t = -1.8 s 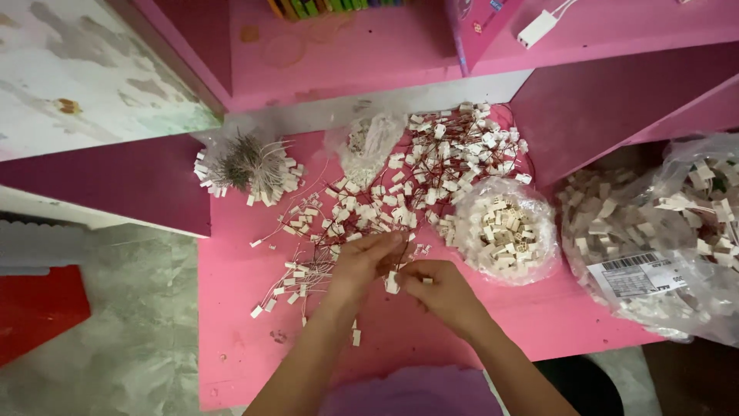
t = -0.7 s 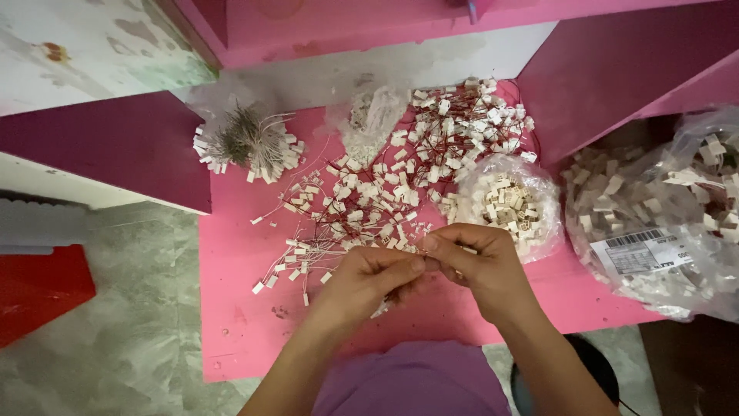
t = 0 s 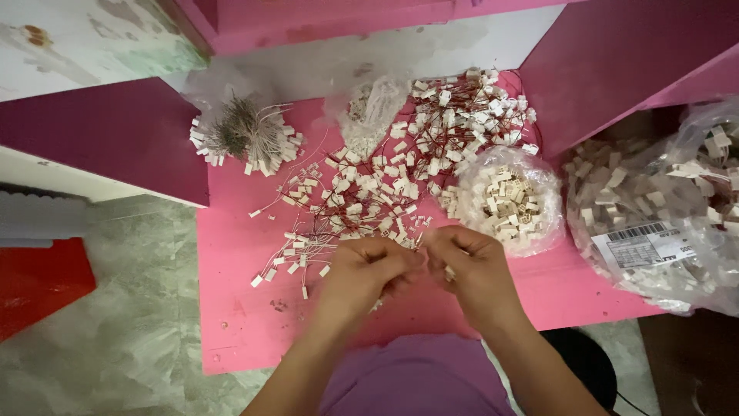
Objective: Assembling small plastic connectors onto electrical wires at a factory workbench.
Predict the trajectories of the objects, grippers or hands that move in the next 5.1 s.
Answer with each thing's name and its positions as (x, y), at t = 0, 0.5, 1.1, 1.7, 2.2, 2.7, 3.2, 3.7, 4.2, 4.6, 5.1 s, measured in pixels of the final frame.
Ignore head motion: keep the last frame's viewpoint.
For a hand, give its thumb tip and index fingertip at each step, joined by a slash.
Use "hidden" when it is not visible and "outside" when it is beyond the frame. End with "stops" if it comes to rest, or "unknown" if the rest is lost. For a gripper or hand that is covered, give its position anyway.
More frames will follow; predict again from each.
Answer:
red wire with white connector: (379, 302) (372, 309) (372, 312) (373, 310) hidden hidden hidden (417, 276) (414, 277) (415, 284) (404, 295)
handful of white plastic connector housings: (449, 273) (451, 278) (457, 267) (456, 292) (452, 285) (449, 291) (446, 297) (443, 302) (433, 307) (457, 290) (440, 291)
left hand: (412, 257)/(417, 268) (398, 269)/(398, 278) (395, 272)/(396, 281) (396, 277)/(402, 283) (408, 286)/(404, 294) (410, 280)/(403, 295) (406, 288)/(400, 289) (403, 282)/(405, 282) (411, 281)/(401, 280) (374, 258)/(374, 253) (390, 249)/(391, 244)
right hand: (430, 239)/(426, 251) (438, 252)/(414, 235) (439, 259)/(433, 245) (427, 272)/(418, 258) (439, 241)/(427, 263) (415, 258)/(406, 264) (411, 262)/(405, 276) (432, 263)/(413, 271) (424, 266)/(411, 271) (447, 263)/(444, 282) (429, 269)/(427, 280)

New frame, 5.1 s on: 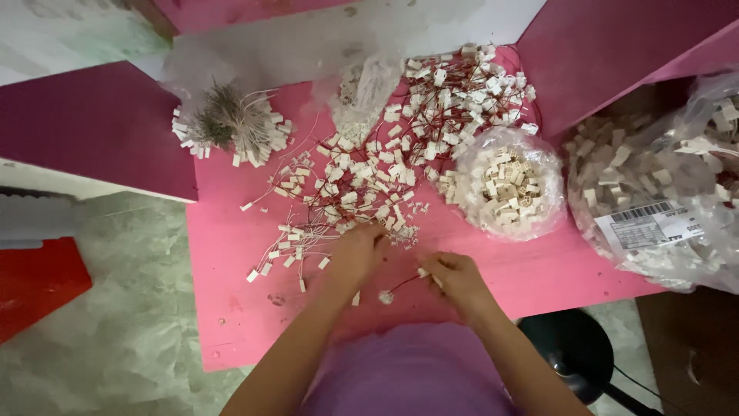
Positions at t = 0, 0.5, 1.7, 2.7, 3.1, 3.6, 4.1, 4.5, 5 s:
red wire with white connector: (401, 285) (419, 262) (420, 263) (413, 266) (388, 285) (389, 327) (403, 295) (405, 319) (417, 266)
white wire with white connector: hidden hidden hidden hidden (398, 243) (373, 256) (372, 307) (359, 317) (409, 272)
handful of white plastic connector housings: (436, 280) (440, 275) (449, 281) (449, 259) (435, 262) (405, 302) (447, 262) stops
left hand: (385, 239)/(385, 233) (403, 248)/(407, 235) (413, 273)/(418, 251) (398, 196)/(397, 186) (387, 247)/(392, 229) (349, 224)/(365, 219) (400, 265)/(407, 268) (402, 289)/(408, 297) (394, 287)/(392, 293)
right hand: (425, 258)/(423, 270) (425, 241)/(415, 250) (433, 247)/(438, 260) (436, 236)/(435, 246) (410, 241)/(407, 251) (391, 283)/(388, 286) (427, 232)/(416, 234) (420, 248)/(415, 254) (430, 231)/(422, 250)

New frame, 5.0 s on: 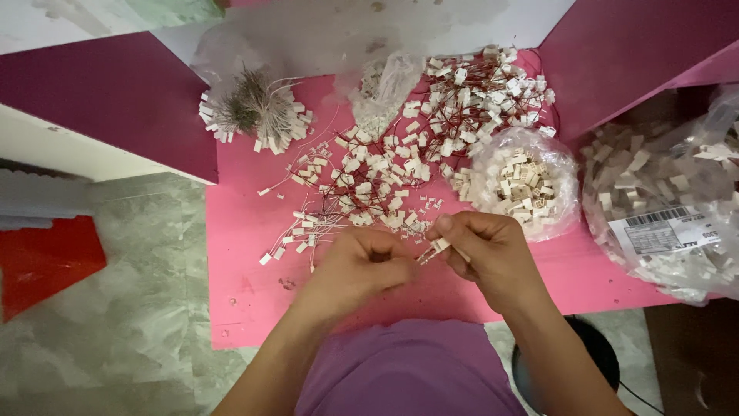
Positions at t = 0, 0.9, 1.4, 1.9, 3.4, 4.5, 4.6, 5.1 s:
red wire with white connector: (430, 254) (428, 254) (442, 249) (453, 283) (463, 248) (429, 285) (423, 289) (423, 289)
white wire with white connector: (421, 259) (423, 248) (447, 261) (461, 268) hidden (428, 278) (415, 282) (415, 282)
red wire with white connector: hidden hidden hidden hidden hidden hidden (382, 213) (395, 224)
handful of white plastic connector housings: (461, 253) hidden hidden hidden hidden hidden hidden (434, 259)
left hand: (406, 272)/(404, 278) (411, 264)/(407, 278) (427, 267)/(419, 280) (410, 246)/(411, 239) (441, 261)/(437, 246) (380, 211)/(374, 221) (377, 212)/(377, 219) (388, 214)/(393, 216)
right hand: (444, 221)/(435, 239) (426, 236)/(420, 248) (439, 235)/(428, 239) (461, 254)/(461, 273) (453, 227)/(465, 247) (448, 255)/(453, 252) (451, 251)/(458, 247) (419, 227)/(413, 240)

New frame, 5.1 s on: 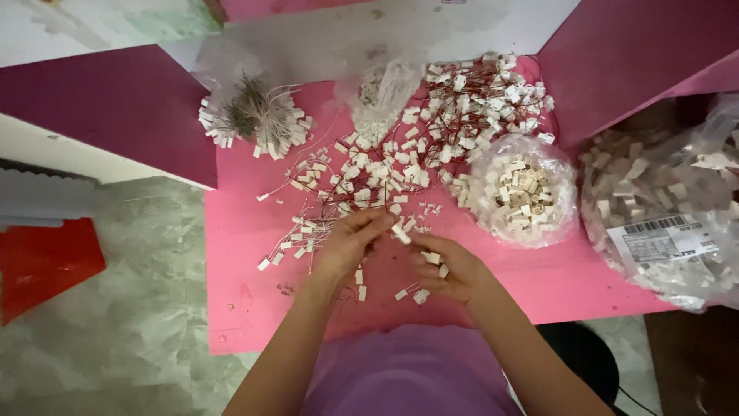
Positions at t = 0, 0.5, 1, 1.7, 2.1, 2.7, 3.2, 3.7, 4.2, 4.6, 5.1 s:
red wire with white connector: (396, 229) (389, 241) (385, 294) (375, 292) (373, 297) (371, 304) (375, 303) (372, 302) (382, 293) (417, 256) (418, 268)
handful of white plastic connector housings: (436, 263) hidden hidden (456, 261) (445, 257) (444, 273) (449, 268) hidden hidden hidden (471, 277)
left hand: (390, 218)/(395, 221) (373, 202)/(383, 208) (411, 251)/(423, 262) (406, 256)/(414, 266) (402, 261)/(409, 273) (406, 272)/(411, 287) (407, 270)/(413, 286) (400, 270)/(404, 287) (414, 263)/(422, 279) (412, 261)/(413, 278) (396, 237)/(396, 238)
right hand: (421, 231)/(414, 244) (401, 251)/(398, 251) (429, 231)/(420, 238) (446, 221)/(436, 225) (445, 237)/(426, 230) (429, 256)/(406, 241) (442, 236)/(429, 235) (427, 246)/(418, 235) (432, 242)/(421, 232) (427, 251)/(414, 244) (463, 250)/(454, 250)

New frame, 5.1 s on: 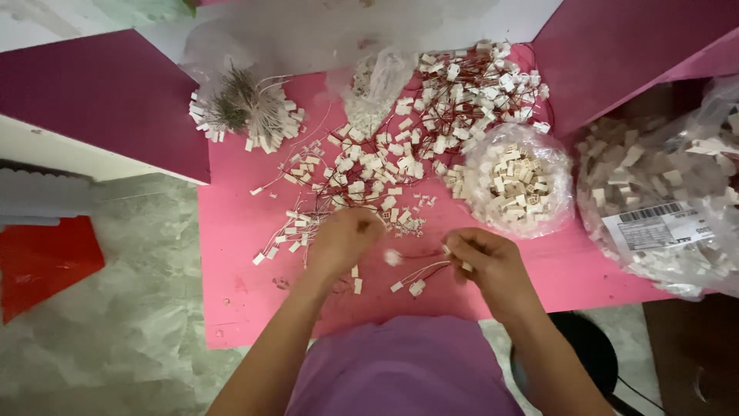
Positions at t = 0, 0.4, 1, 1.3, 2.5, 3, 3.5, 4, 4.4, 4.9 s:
red wire with white connector: (412, 257) (418, 268) (420, 279) (412, 279) (413, 254) (396, 276) (380, 281) (375, 308) (393, 288) (410, 255)
white wire with white connector: hidden hidden hidden hidden hidden hidden (351, 251) (362, 247) (357, 269) (395, 233)
handful of white plastic connector housings: (465, 266) (457, 268) (455, 256) (454, 261) (442, 268) (440, 266) hidden hidden hidden hidden
left hand: (390, 226)/(391, 228) (403, 237)/(391, 233) (427, 244)/(425, 229) (416, 243)/(422, 232) (406, 258)/(406, 238) (286, 240)/(281, 233) (345, 258)/(344, 254) (354, 251)/(363, 246) (365, 228)/(373, 227) (393, 248)/(392, 246)
right hand: (458, 238)/(449, 239) (445, 245)/(438, 247) (442, 233)/(431, 237) (432, 238)/(426, 246) (422, 240)/(424, 243) (427, 239)/(423, 247) (360, 261)/(356, 266) (370, 270)/(367, 274) (400, 237)/(392, 242) (421, 222)/(413, 220)

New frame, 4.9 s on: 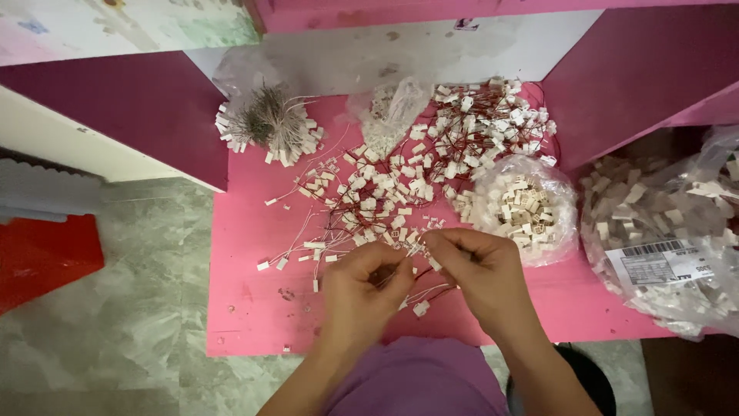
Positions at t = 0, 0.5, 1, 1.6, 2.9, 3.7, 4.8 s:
red wire with white connector: (423, 274) (420, 280) (427, 285) (410, 290) (420, 267) stops
white wire with white connector: (410, 252) (416, 254) (399, 297) (419, 257) (408, 253) (396, 277) (394, 278)
left hand: (408, 266)/(407, 264) (412, 268)/(411, 268) (406, 261)/(418, 266) (402, 269)/(405, 274) (413, 274)/(412, 282) (413, 271)/(405, 273) (413, 267)/(409, 264)
right hand: (435, 243)/(427, 241) (433, 245)/(427, 244) (443, 236)/(436, 239) (441, 234)/(428, 241) (425, 253)/(419, 249) (426, 258)/(419, 259) (430, 252)/(420, 255)

